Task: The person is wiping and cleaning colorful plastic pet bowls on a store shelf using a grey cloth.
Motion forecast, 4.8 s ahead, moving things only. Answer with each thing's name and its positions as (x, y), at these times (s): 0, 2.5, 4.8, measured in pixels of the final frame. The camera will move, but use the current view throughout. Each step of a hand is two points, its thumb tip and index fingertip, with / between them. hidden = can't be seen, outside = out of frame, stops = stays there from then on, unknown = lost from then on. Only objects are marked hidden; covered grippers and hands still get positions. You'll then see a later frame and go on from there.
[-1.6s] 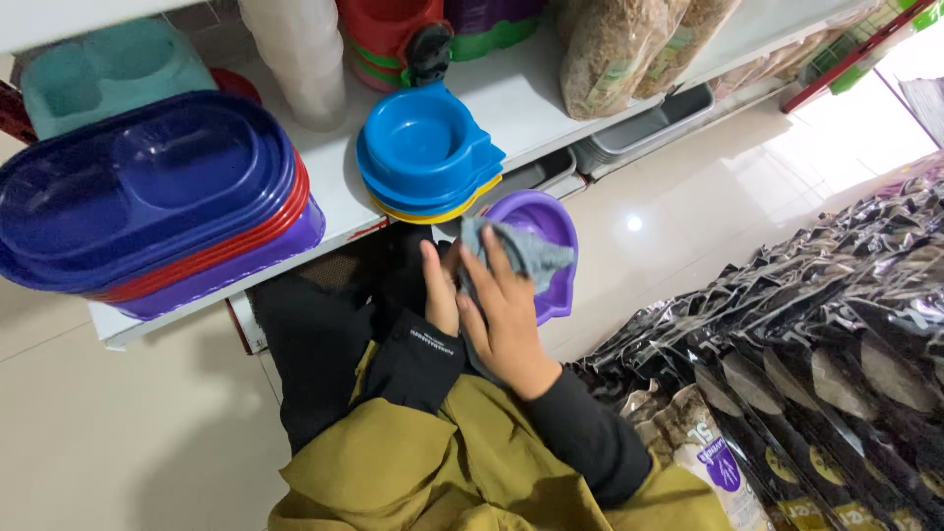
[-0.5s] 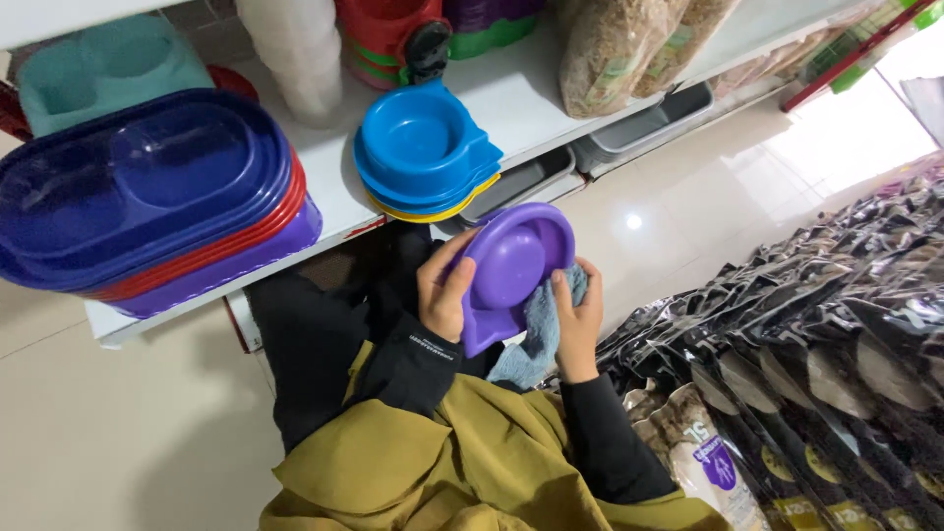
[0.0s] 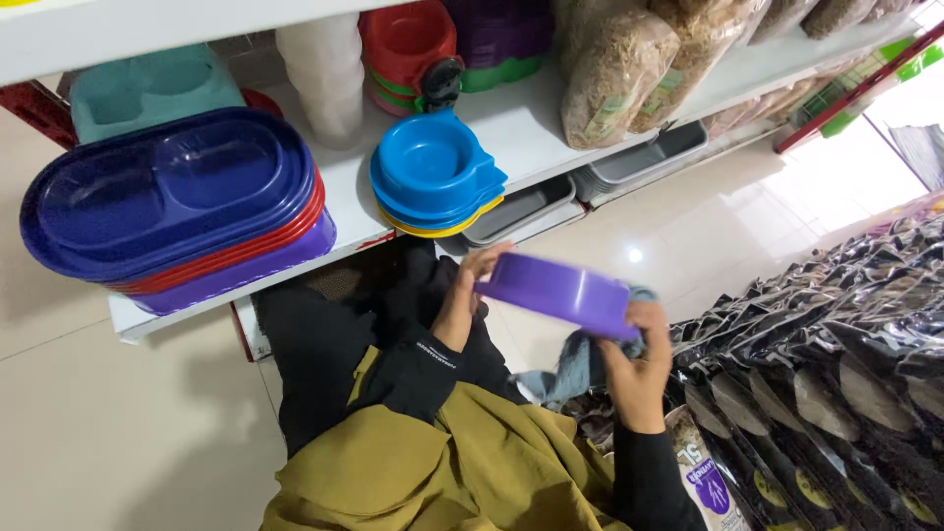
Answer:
grey cloth: (578, 364) hidden outside
left hand: (468, 270)/(504, 250) (481, 267)/(518, 282) (459, 247)/(462, 232)

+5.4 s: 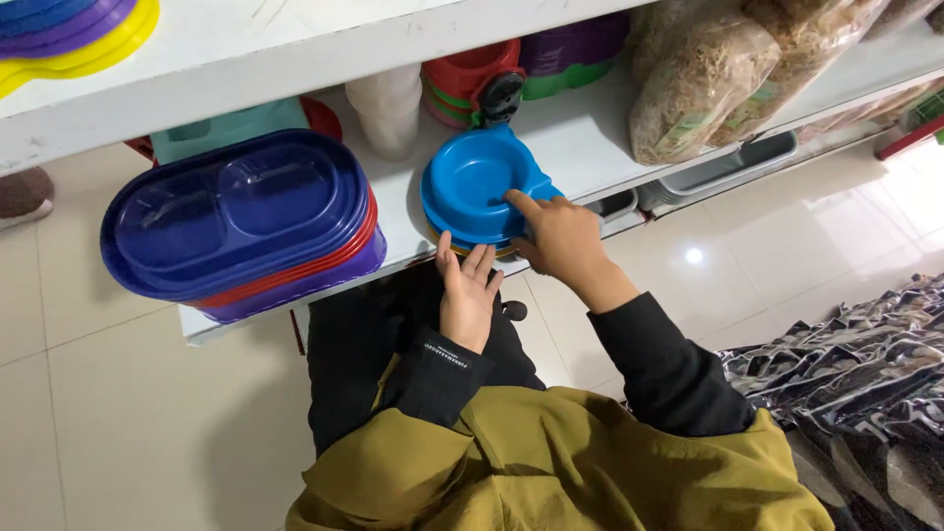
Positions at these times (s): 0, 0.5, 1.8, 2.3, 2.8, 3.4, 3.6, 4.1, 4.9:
grey cloth: (599, 198) (536, 255) (699, 344) (580, 304) (602, 308) (611, 294) (590, 293) (622, 394) (580, 281)
blue cat-shaped pet bowl: (487, 180) (483, 180) (564, 287) (548, 259) (555, 283) (561, 295) (561, 280) (588, 296) (556, 298)
left hand: (444, 253)/(440, 232) (443, 252)/(437, 231) (506, 264)/(501, 258) (514, 282)/(518, 265) (518, 277)/(530, 276) (528, 279)/(538, 282) (531, 284)/(538, 282) (535, 299)/(543, 303) (535, 303)/(538, 320)
right hand: (519, 248)/(510, 197) (518, 242)/(511, 199) (697, 334)/(747, 298) (564, 294)/(571, 263) (586, 370)/(563, 343) (569, 323)/(561, 307) (575, 310)/(578, 284) (663, 385)/(633, 363) (556, 314)/(560, 280)

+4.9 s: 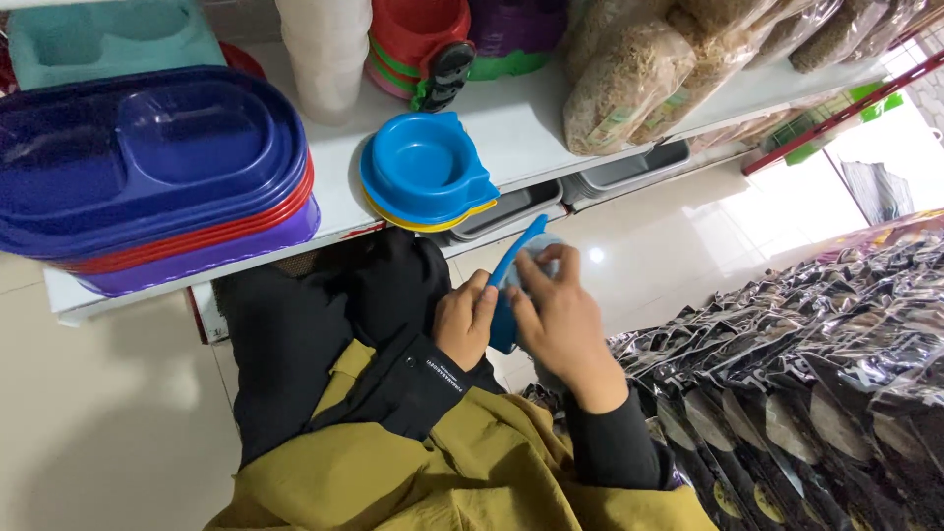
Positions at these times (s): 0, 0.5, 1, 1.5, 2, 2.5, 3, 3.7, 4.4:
grey cloth: (534, 261) (527, 284) (543, 284) (573, 323) (586, 360) (568, 372) (560, 376) (558, 368) (523, 374)
blue cat-shaped pet bowl: (510, 277) (530, 267) (536, 263) (525, 295) (529, 296) (521, 287) (521, 286) (521, 282) (514, 253)
left hand: (489, 282)/(490, 301) (490, 287)/(490, 306) (479, 287)/(489, 305) (492, 285)/(481, 313) (462, 271)/(463, 305) (455, 258)/(469, 267) (454, 247)/(474, 259) (454, 250)/(471, 258) (421, 252)/(459, 260)
right hand: (510, 292)/(514, 261) (515, 316)/(500, 289) (505, 318)/(498, 291) (579, 256)/(564, 240) (599, 287)/(580, 294) (605, 303)/(581, 291) (607, 309)/(585, 282) (586, 322)/(572, 307) (558, 334)/(540, 318)

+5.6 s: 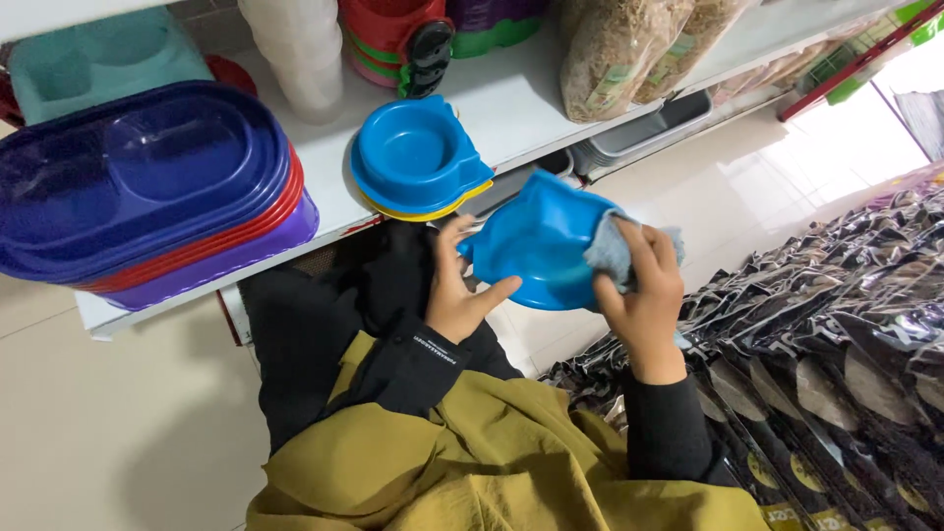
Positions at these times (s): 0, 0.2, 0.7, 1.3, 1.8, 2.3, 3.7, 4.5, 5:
grey cloth: (619, 251) (611, 247) (513, 316) (576, 342) (571, 302) (592, 273) (522, 328) (504, 364) (524, 321)
blue cat-shaped pet bowl: (543, 245) (537, 248) (508, 215) (538, 245) (533, 255) (522, 272) (509, 287) (513, 263) (521, 250)
left hand: (513, 282)/(470, 222) (512, 274)/(476, 228) (484, 248)/(443, 220) (487, 248)/(461, 215) (494, 262)/(467, 221) (483, 271)/(477, 230) (493, 274)/(488, 232) (493, 283)/(471, 240) (501, 295)/(503, 239)
right hand: (602, 274)/(616, 224) (599, 269)/(610, 225) (506, 308)/(511, 299) (560, 307)/(577, 259) (562, 335)/(552, 310) (607, 267)/(608, 237) (528, 285)/(501, 250) (498, 332)/(524, 255) (535, 293)/(559, 240)

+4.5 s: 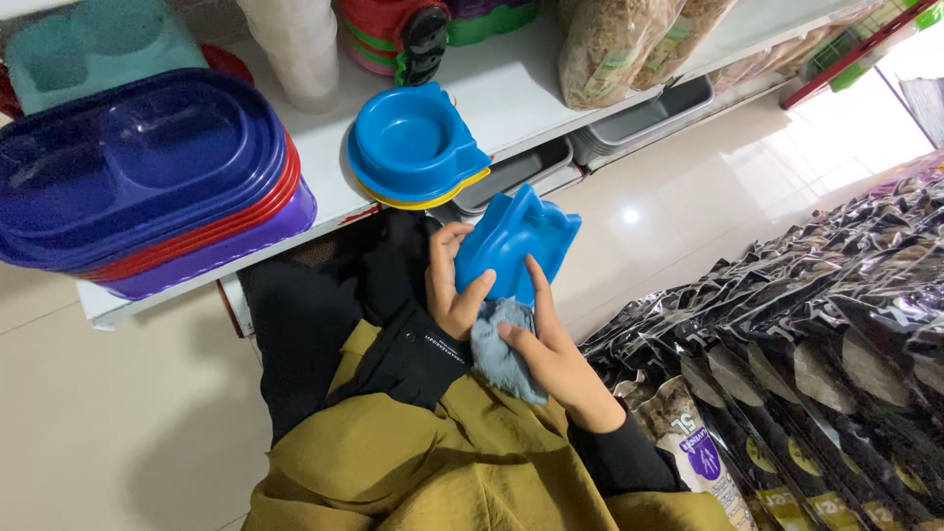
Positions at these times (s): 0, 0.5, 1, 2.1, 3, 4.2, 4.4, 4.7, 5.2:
grey cloth: (506, 348) (526, 305) (534, 295) (565, 274) (548, 274) (552, 334) (541, 329) (545, 365) (546, 334)
blue cat-shaped pet bowl: (515, 248) (523, 235) (516, 234) (514, 262) (497, 241) (509, 263) (511, 265) (516, 265) (506, 259)
left hand: (494, 268)/(472, 225) (502, 280)/(504, 224) (500, 270)/(500, 229) (488, 280)/(487, 230) (466, 257)/(447, 204) (488, 275)/(487, 225) (487, 276)/(485, 229) (484, 271)/(479, 226) (483, 257)/(474, 217)
right hand: (499, 316)/(526, 239) (536, 278)/(561, 224) (550, 282)/(557, 238) (588, 251)/(580, 196) (561, 289)/(552, 236) (543, 303)/(534, 258) (544, 314)/(542, 270) (549, 352)/(525, 304) (545, 321)/(537, 273)

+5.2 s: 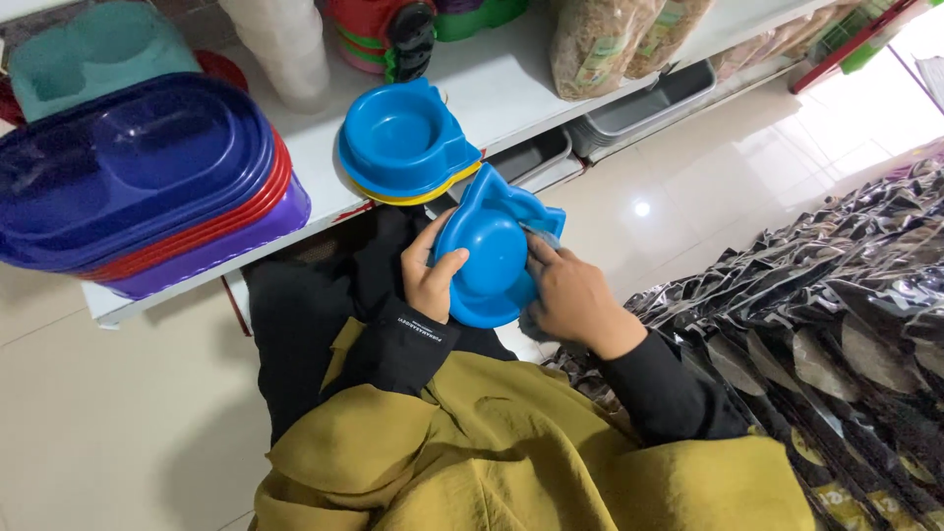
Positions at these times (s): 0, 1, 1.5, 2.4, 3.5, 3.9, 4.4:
grey cloth: (537, 322) (575, 263) (470, 236) (517, 347) (721, 172) outside outside
blue cat-shaped pet bowl: (491, 248) (472, 217) (495, 229) (487, 220) (537, 125) outside outside
left hand: (468, 247)/(457, 207) (409, 226)/(422, 197) (420, 238)/(431, 217) (395, 236)/(414, 215) (420, 159)/(427, 80) outside outside
right hand: (535, 309)/(526, 261) (637, 232)/(633, 167) (439, 279)/(423, 239) (522, 291)/(520, 256) (681, 158)/(690, 94) (695, 43)/(735, 4) outside

